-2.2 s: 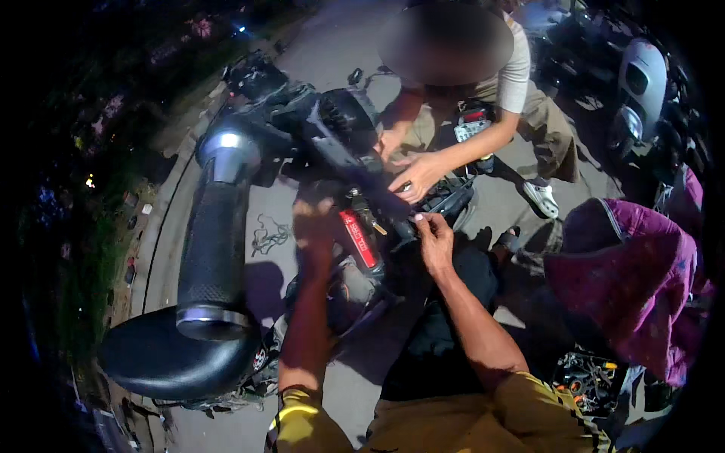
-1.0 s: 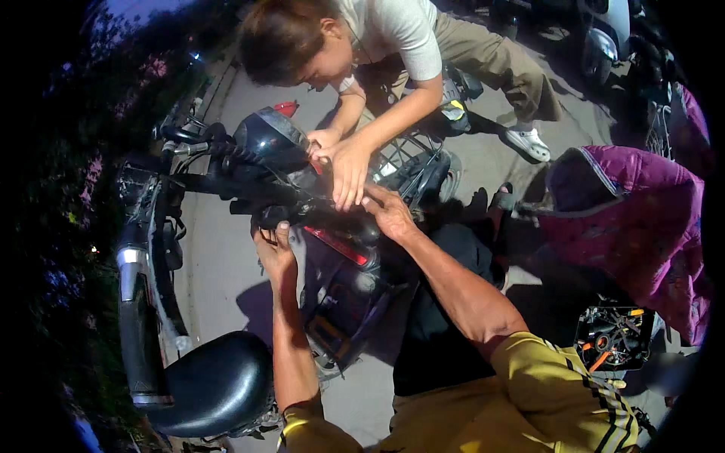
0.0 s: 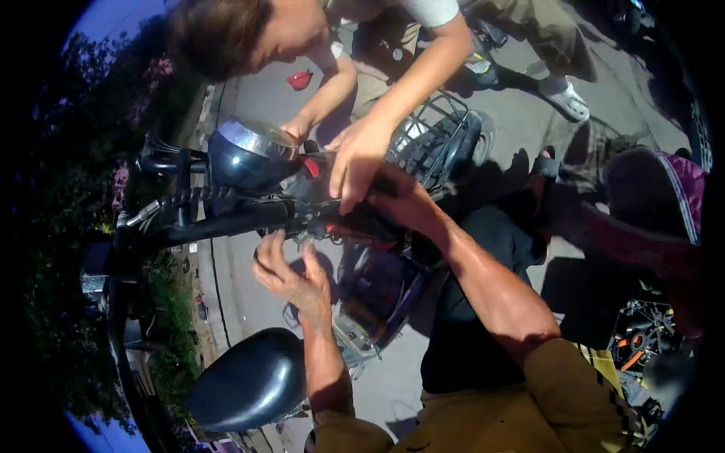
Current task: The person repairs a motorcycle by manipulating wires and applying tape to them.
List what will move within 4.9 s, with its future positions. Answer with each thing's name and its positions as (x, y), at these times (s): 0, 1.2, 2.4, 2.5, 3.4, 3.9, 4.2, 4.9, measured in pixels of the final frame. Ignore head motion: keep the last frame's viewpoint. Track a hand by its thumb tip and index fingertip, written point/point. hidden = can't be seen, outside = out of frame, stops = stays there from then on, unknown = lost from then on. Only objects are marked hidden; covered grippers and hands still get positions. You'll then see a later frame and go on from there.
left hand: (308, 238)/(274, 232) (313, 213)/(298, 197) (311, 210)/(296, 197) (310, 211)/(293, 198) (310, 208)/(299, 199) (314, 211)/(293, 198) (313, 214)/(299, 199) (313, 211)/(300, 203)

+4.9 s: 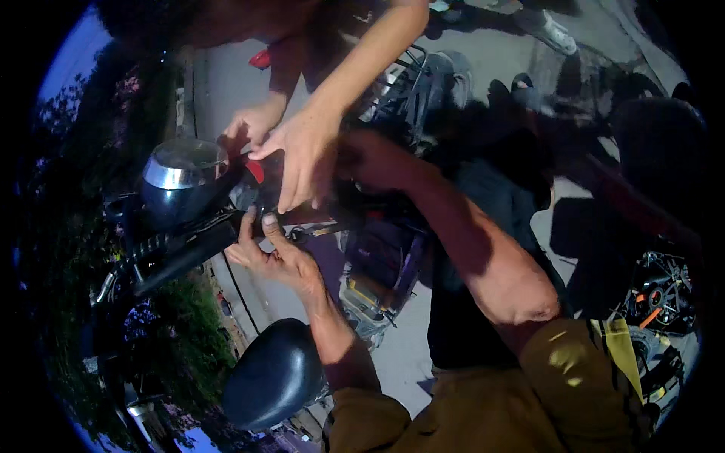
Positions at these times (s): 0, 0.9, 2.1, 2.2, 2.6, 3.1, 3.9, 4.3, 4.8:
black front cover with red accents: (275, 179) (270, 179) (279, 170) (279, 169) (285, 168) (283, 168) (277, 171) stops
left hand: (268, 214)/(255, 207) (261, 211)/(247, 207) (259, 211)/(244, 205) (260, 210)/(244, 205) (261, 213)/(245, 207) (261, 214)/(245, 204) (330, 197)/(344, 177) (339, 184)/(338, 168) (351, 173)/(340, 160)
right hand: (336, 178)/(319, 159) (332, 181)/(329, 165) (330, 168)/(313, 152) (330, 168)/(314, 151) (344, 168)/(347, 157) (338, 161)/(337, 163) (319, 160)/(313, 149) (323, 163)/(310, 150) (323, 168)/(310, 155)

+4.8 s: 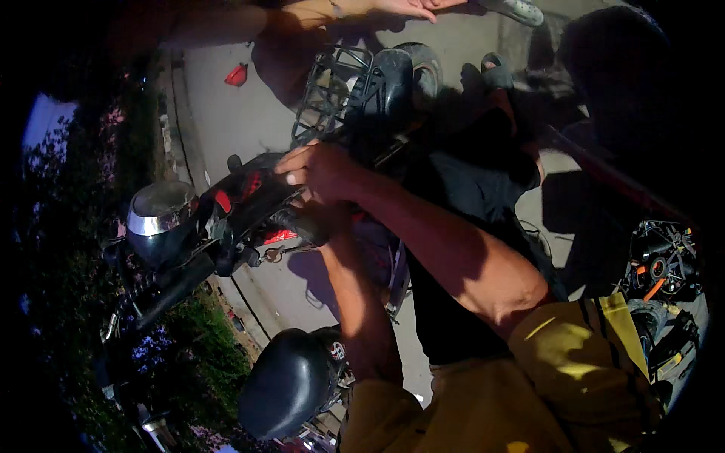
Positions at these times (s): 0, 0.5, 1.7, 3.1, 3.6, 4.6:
black front cover with red accents: (247, 194) (247, 193) (249, 196) (262, 195) (270, 197) (284, 182)
left hand: (323, 184)/(312, 172) (321, 193)/(309, 169) (327, 198)/(327, 192) (339, 249)/(340, 243) (254, 237)/(239, 205) (245, 255)/(235, 240)
right hand: (293, 184)/(280, 173) (290, 181)/(278, 173) (294, 186)/(284, 176) (310, 197)/(286, 172) (309, 195)/(292, 181) (321, 185)/(309, 172)

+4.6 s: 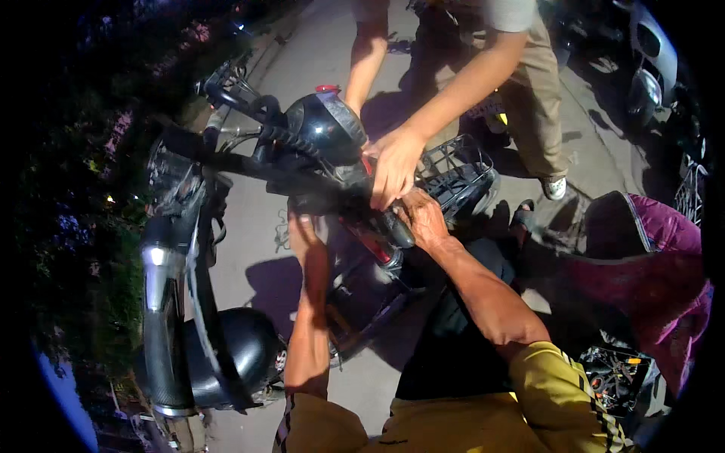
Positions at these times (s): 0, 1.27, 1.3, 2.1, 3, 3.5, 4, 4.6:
roll of black electrical tape: hidden hidden hidden hidden (427, 297) (379, 286) (378, 281) (379, 288)
left hand: (303, 213)/(295, 197) (346, 181)/(338, 170) (346, 179)/(338, 169) (301, 203)/(296, 198) (315, 198)/(310, 192) (312, 243)/(299, 229) (368, 301)/(361, 297) (383, 309)/(365, 308)
right hand: (399, 209)/(398, 195) (455, 271)/(464, 264) (468, 288)/(477, 280) (590, 370)/(605, 364) (428, 311)/(432, 301) (379, 301)/(380, 281) (382, 304)/(388, 285) (388, 314)/(392, 298)

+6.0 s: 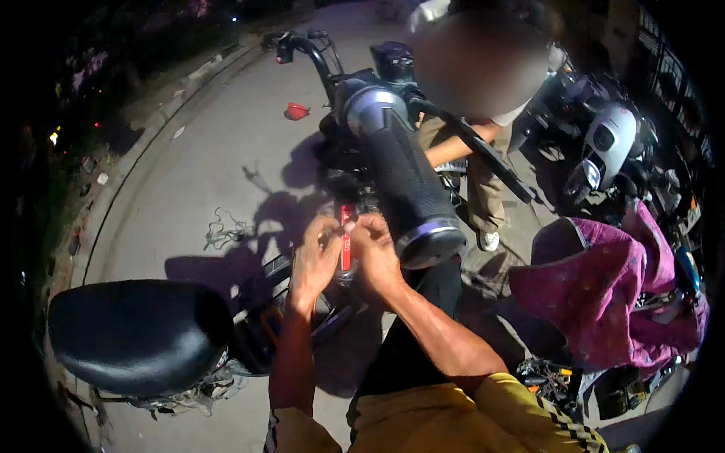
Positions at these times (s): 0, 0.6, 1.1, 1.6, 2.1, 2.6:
left hand: (337, 239)/(333, 226) (330, 199)/(325, 196) (337, 196)/(328, 200) (341, 195)/(327, 198) (325, 197)/(316, 182) (318, 190)/(317, 168)
right hand: (350, 227)/(349, 225) (347, 207)/(361, 185) (340, 211)/(389, 164) (346, 195)/(402, 154) stops

